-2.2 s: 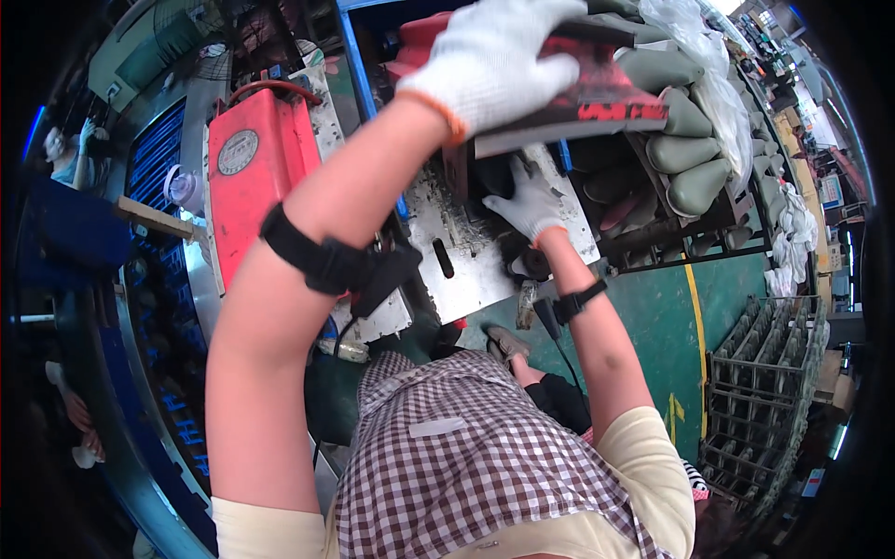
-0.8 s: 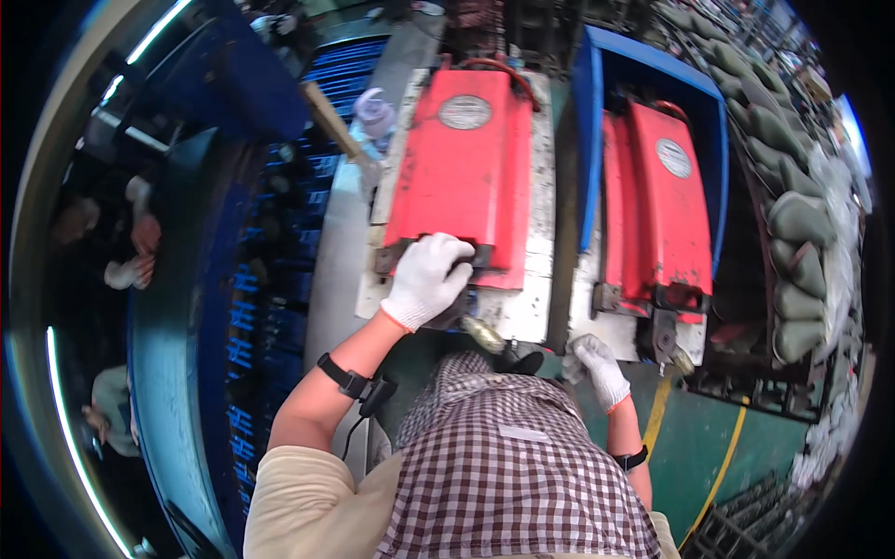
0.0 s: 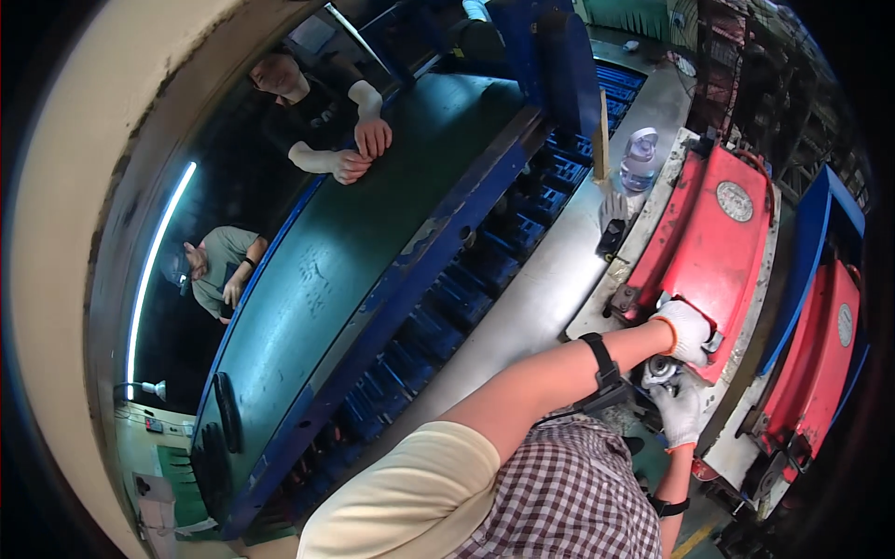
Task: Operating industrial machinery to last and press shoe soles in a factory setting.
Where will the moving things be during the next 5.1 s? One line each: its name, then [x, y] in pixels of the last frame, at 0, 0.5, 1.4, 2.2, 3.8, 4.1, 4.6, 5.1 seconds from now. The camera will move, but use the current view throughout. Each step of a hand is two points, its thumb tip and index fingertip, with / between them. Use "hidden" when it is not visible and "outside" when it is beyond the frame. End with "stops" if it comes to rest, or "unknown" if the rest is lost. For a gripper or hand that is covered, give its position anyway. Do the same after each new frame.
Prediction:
red press lid: [710, 252] [708, 250] [708, 251] [709, 253] [707, 251] [714, 256] [733, 239] [801, 198]
left hand: [695, 361]/[687, 343] [694, 362]/[685, 347] [696, 361]/[686, 348] [696, 363]/[685, 348] [695, 363]/[684, 348] [700, 363]/[688, 348] [735, 322]/[733, 308] [770, 196]/[786, 131]
right hand: [656, 389]/[666, 385] [655, 392]/[670, 392] [654, 393]/[670, 392] [651, 393]/[667, 390] [642, 398]/[635, 405] [610, 385]/[598, 399] [664, 396]/[660, 390] [674, 280]/[713, 258]

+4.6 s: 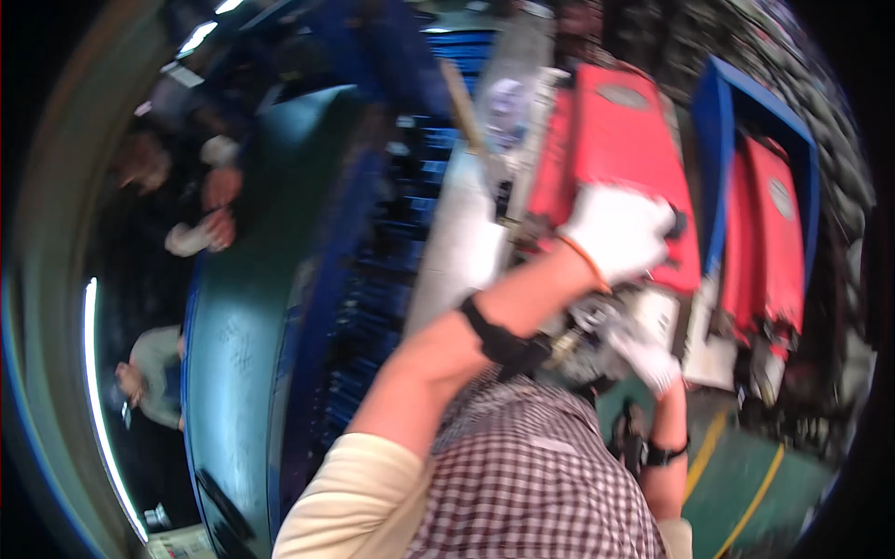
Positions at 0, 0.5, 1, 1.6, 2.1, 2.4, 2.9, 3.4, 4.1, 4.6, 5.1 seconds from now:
red press lid: [622, 157] [688, 86] [647, 97] [647, 97] [647, 97] [647, 97] [647, 97] [647, 97] [647, 97] [647, 97] [688, 137]
metal latch with taped lever handle: [585, 324] [585, 324] [585, 324] [585, 324] [585, 324] [563, 319] [565, 321] [566, 321] [595, 311] stops
black shoe on green last: hidden [613, 177] [596, 251] [553, 327] [443, 282] [379, 298] hidden hidden hidden hidden hidden
black shoe on green last: hidden hidden hidden hidden hidden hidden hidden [337, 344] [487, 269] [607, 187] [613, 198]
left hand: [655, 239]/[647, 226] [648, 96]/[647, 20] [503, 230]/[489, 207] [522, 287]/[504, 239] [415, 294]/[456, 272] [374, 281]/[369, 281] [356, 300]/[335, 310] [324, 334]/[336, 335] [465, 321]/[480, 294] [515, 104]/[454, 38] [695, 59]/[678, 53]
right hand: [609, 334]/[604, 329] [577, 216]/[612, 180] [655, 297]/[629, 263] [623, 369]/[594, 338] [504, 322]/[509, 277] [578, 295]/[581, 281] [586, 297]/[586, 286] [587, 297]/[585, 287] [493, 319]/[517, 266] [594, 195]/[618, 168] [602, 222]/[628, 196]

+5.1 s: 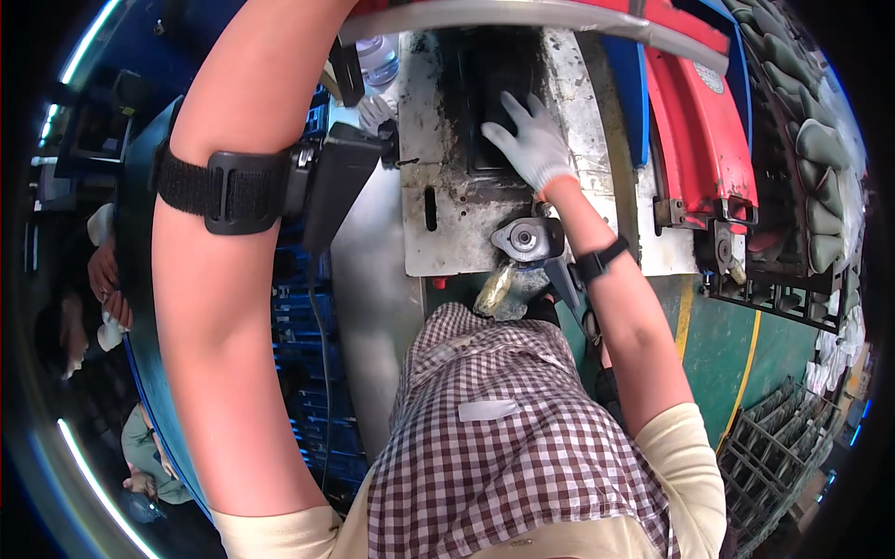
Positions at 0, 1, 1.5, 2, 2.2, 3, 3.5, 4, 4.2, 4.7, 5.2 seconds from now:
red press lid: [573, 11] [484, 88] [477, 84] [470, 87] [473, 84] [461, 85] [475, 81] stops
red press lid: [702, 129] [702, 129] [702, 129] [702, 129] [702, 129] [702, 129] [702, 129] [695, 96] [707, 73] [771, 51] [717, 15]
metal latch with taped lever handle: [520, 252] [506, 256] [498, 247] [493, 248] [495, 249] [492, 246] [495, 234] stops
metal latch with taped lever handle: [724, 253] [724, 253] [724, 253] [724, 253] [724, 253] [724, 253] [699, 237] [715, 247] [704, 256] stops
black shoe on green last: hidden hidden hidden hidden hidden hidden hidden hidden hidden [673, 145] [524, 236]
left hand: outside [530, 197]/[509, 186] [525, 197]/[502, 185] [519, 198]/[510, 191] [509, 197]/[508, 190] [528, 196]/[490, 183] [673, 221]/[688, 198] [720, 222]/[725, 206] [771, 183]/[777, 167] [737, 36]/[711, 0] [480, 193]/[422, 140]
right hand: [492, 135]/[514, 97] [507, 284]/[493, 295] [537, 253]/[545, 231] [517, 257]/[526, 235] [517, 254]/[525, 232] [512, 249]/[516, 230] [714, 244]/[714, 238] [676, 277]/[679, 261] [662, 201]/[675, 180] [699, 149]/[694, 133] [605, 255]/[557, 225]

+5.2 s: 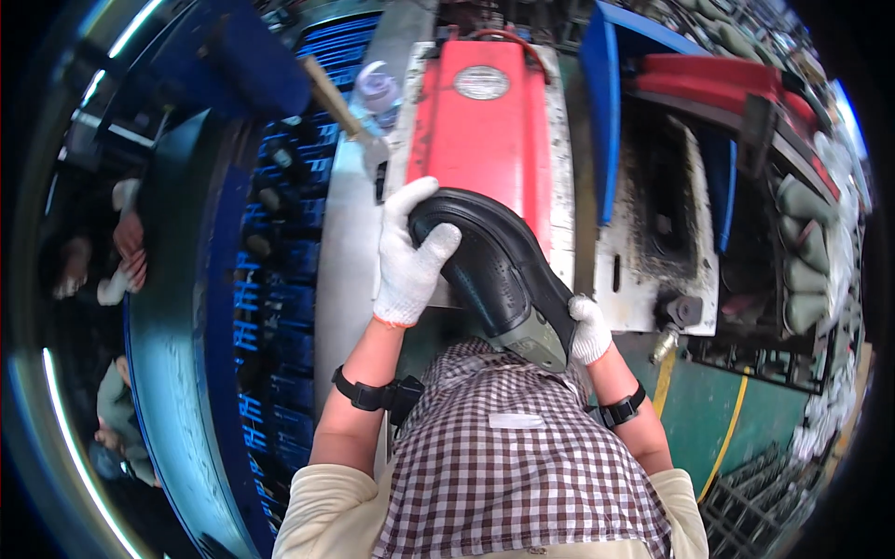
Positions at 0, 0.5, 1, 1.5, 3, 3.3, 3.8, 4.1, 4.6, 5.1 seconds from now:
red press lid: [734, 105] [734, 105] [734, 105] [734, 105] [734, 105] [734, 105] [734, 105] [734, 105] [769, 132] [781, 163]
black shoe on green last: [496, 277] [415, 325] [398, 336] [347, 310] hidden hidden hidden hidden hidden hidden
black shoe on green last: hidden hidden hidden hidden [269, 361] [289, 381] [441, 257] [637, 245] [666, 190] [661, 202]
left hand: [460, 230]/[426, 182] [355, 300]/[338, 273] [340, 327]/[314, 305] [313, 323]/[347, 296] [253, 353]/[264, 353] [290, 393]/[293, 386] [441, 338]/[439, 285] [528, 235]/[510, 143] [811, 118]/[790, 49] [807, 139]/[813, 111]
right hand: [570, 307]/[533, 277] [499, 318]/[468, 306] [492, 325]/[453, 317] [365, 318]/[367, 296] [502, 298]/[491, 275] [493, 299]/[481, 277] [472, 340]/[473, 255] [645, 297]/[661, 247] [662, 225]/[680, 191] [660, 228]/[681, 194]

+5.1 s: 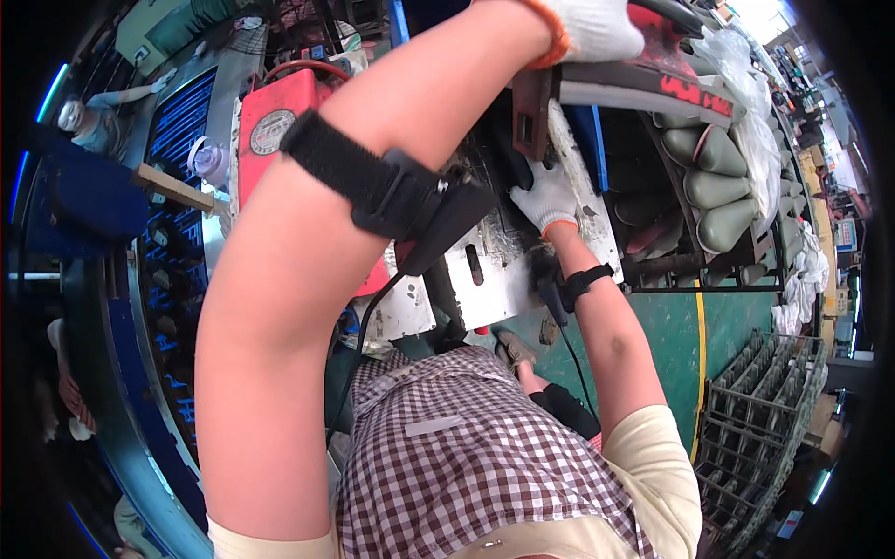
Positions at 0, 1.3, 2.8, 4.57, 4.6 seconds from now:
red press lid: [287, 126] [287, 126] [274, 230] [276, 219] [275, 219]
red press lid: [636, 73] [520, 136] [523, 145] stops
metal latch with taped lever handle: [547, 286] [574, 279] stops
left hand: [638, 25]/outside [519, 272]/[549, 249] [362, 282]/[335, 275] [354, 296]/[337, 284] [354, 296]/[337, 285]
right hand: [516, 193]/[532, 147] [615, 296]/[606, 299] [358, 333]/[368, 321] [351, 333]/[361, 330] [351, 333]/[361, 331]

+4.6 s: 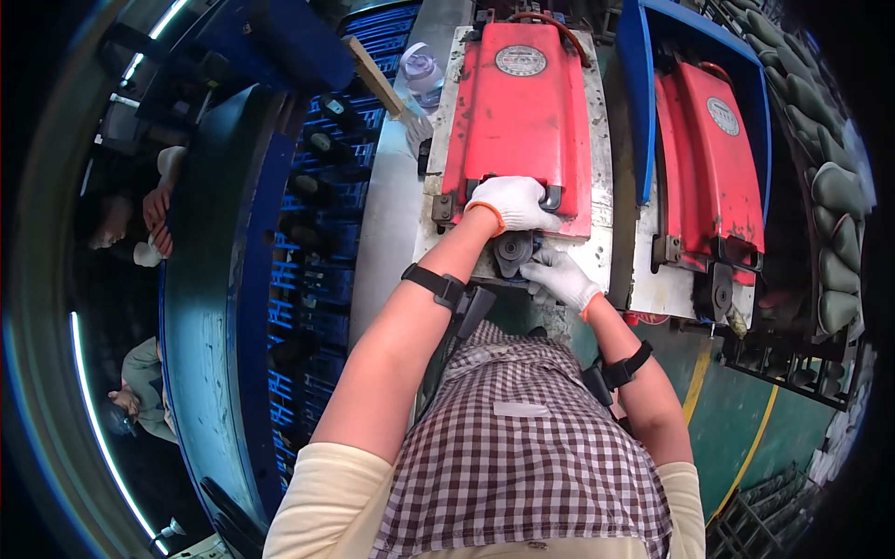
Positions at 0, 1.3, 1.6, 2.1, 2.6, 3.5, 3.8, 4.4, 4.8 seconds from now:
red press lid: [517, 123] [574, 79] [556, 5] [499, 18] stops
metal latch with taped lever handle: [515, 254] [504, 269] [504, 269] [504, 269] [504, 266] [505, 265] [505, 265] [485, 257] [482, 226]
black shoe on green last: hidden [521, 163] [497, 171] [450, 189] [360, 282] hidden hidden hidden hidden
black shoe on green last: hidden hidden hidden hidden hidden hidden [310, 338] [359, 307] [456, 188]
left hand: [553, 229]/[531, 215] [550, 63]/[549, 2] [532, 54]/outside [436, 200]/[463, 196] [351, 280]/[350, 275] [301, 319]/[290, 344] [294, 328]/[305, 326] [350, 344]/[370, 321] [427, 247]/[413, 216]
right hand: [522, 267]/[526, 271] [524, 175]/[546, 152] [506, 145]/[531, 109] [480, 211]/[476, 177] [515, 248]/[513, 223] unknown

